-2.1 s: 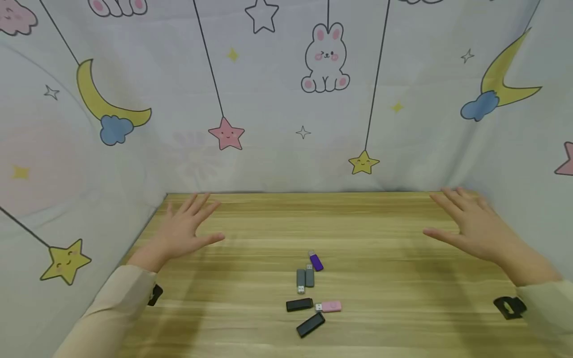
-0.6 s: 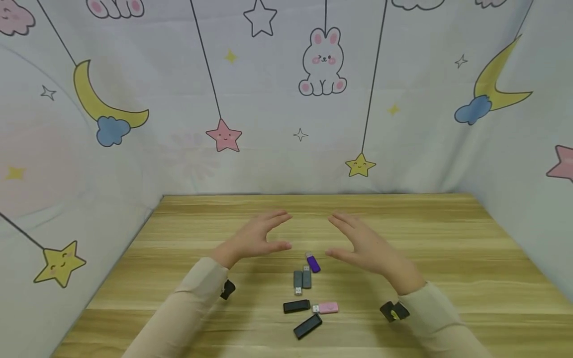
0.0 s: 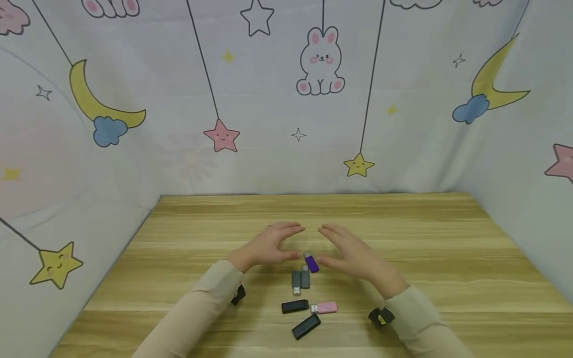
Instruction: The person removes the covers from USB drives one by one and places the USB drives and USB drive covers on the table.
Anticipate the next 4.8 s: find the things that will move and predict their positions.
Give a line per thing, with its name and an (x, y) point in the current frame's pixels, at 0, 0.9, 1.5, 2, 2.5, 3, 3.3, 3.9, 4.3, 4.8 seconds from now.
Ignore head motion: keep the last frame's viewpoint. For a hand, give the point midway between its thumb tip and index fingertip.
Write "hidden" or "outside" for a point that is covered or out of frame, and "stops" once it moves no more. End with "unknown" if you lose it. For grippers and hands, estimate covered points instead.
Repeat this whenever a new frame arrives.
left hand: (297, 240) (302, 249) (304, 251) (305, 254) (304, 255) (304, 254) (303, 254) (302, 251) (300, 251) (298, 261)
right hand: (313, 242) (306, 251) (306, 256) (305, 261) (306, 261) (305, 260) (306, 260) (307, 255) (304, 254) (303, 264)

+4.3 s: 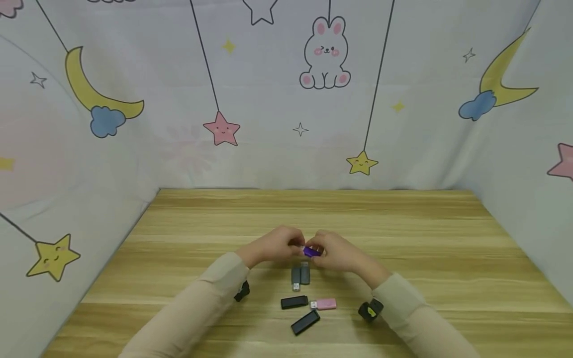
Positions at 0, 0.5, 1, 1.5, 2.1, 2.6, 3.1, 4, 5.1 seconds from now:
purple USB drive: (312, 252) (312, 263) (313, 281) (311, 296) (311, 304) (311, 304) (313, 304) (313, 298) (302, 233)
clear USB cover: (303, 249) (300, 259) (302, 278) (302, 295) (303, 303) (303, 303) (305, 303) (298, 297) (268, 237)
left hand: (299, 249) (298, 260) (299, 281) (300, 298) (300, 305) (300, 306) (302, 306) (296, 297) (266, 239)
right hand: (304, 252) (303, 263) (302, 280) (299, 295) (299, 303) (301, 303) (302, 304) (303, 296) (293, 229)

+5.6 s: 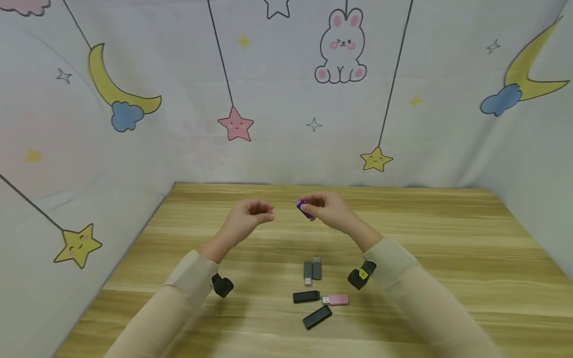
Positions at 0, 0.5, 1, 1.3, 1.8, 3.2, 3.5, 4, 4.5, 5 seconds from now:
purple USB drive: (304, 208) (295, 201) (292, 204) (291, 207) (290, 214) (290, 219) stops
left hand: (270, 213) (268, 202) (270, 201) (270, 204) (273, 211) (277, 215) (277, 216) (277, 214) (277, 211) (279, 199)
right hand: (295, 204) (287, 197) (285, 200) (285, 203) (284, 210) (286, 218) (287, 218) (286, 216) (287, 212) (294, 202)

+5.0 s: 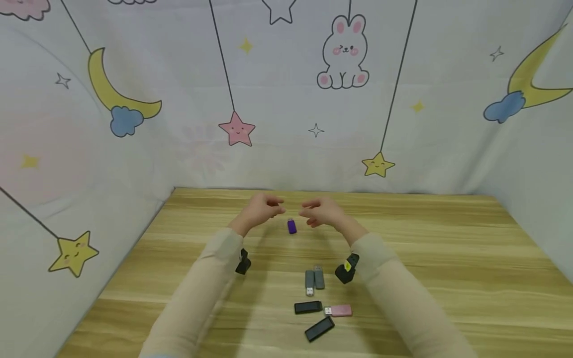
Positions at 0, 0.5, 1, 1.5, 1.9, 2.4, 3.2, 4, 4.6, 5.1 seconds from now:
left hand: (280, 205) (286, 212) (303, 238) (315, 263) (324, 285) (327, 299) (324, 303) stops
right hand: (295, 208) (309, 221) (327, 243) (334, 265) (334, 281) (331, 294) (326, 305) stops

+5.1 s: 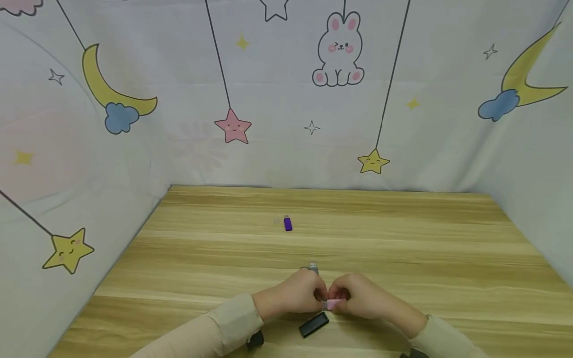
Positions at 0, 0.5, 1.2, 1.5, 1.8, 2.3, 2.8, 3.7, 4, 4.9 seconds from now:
pink USB drive: (334, 304) (333, 292) (330, 290) (327, 295) (326, 298) (327, 298) (327, 270) (323, 219) (324, 210) (321, 212)
clear USB cover: (323, 304) (322, 291) (318, 290) (317, 295) (317, 297) (317, 297) (314, 268) (305, 214) (305, 207) (307, 209)
left hand: (318, 302) (317, 289) (316, 290) (315, 295) (316, 298) (314, 296) (312, 268) (302, 215) (302, 208) (303, 209)
right hand: (323, 302) (324, 290) (320, 288) (315, 293) (313, 296) (315, 294) (317, 269) (315, 218) (315, 207) (312, 209)

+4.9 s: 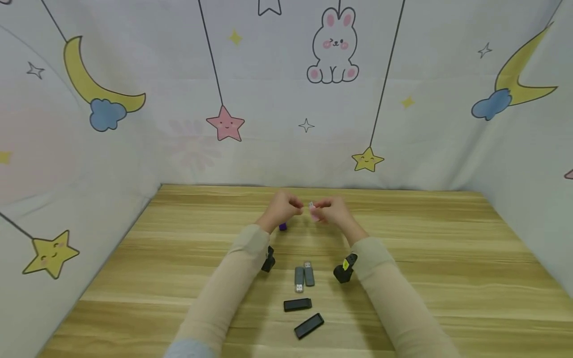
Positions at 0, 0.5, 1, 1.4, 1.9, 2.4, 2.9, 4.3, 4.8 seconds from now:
left hand: (298, 209) (297, 213) (297, 216) (297, 215) (297, 214) (298, 207) (295, 203) (284, 281) (288, 296)
right hand: (306, 208) (307, 214) (307, 215) (307, 216) (306, 216) (309, 211) (315, 207) (297, 282) (290, 293)

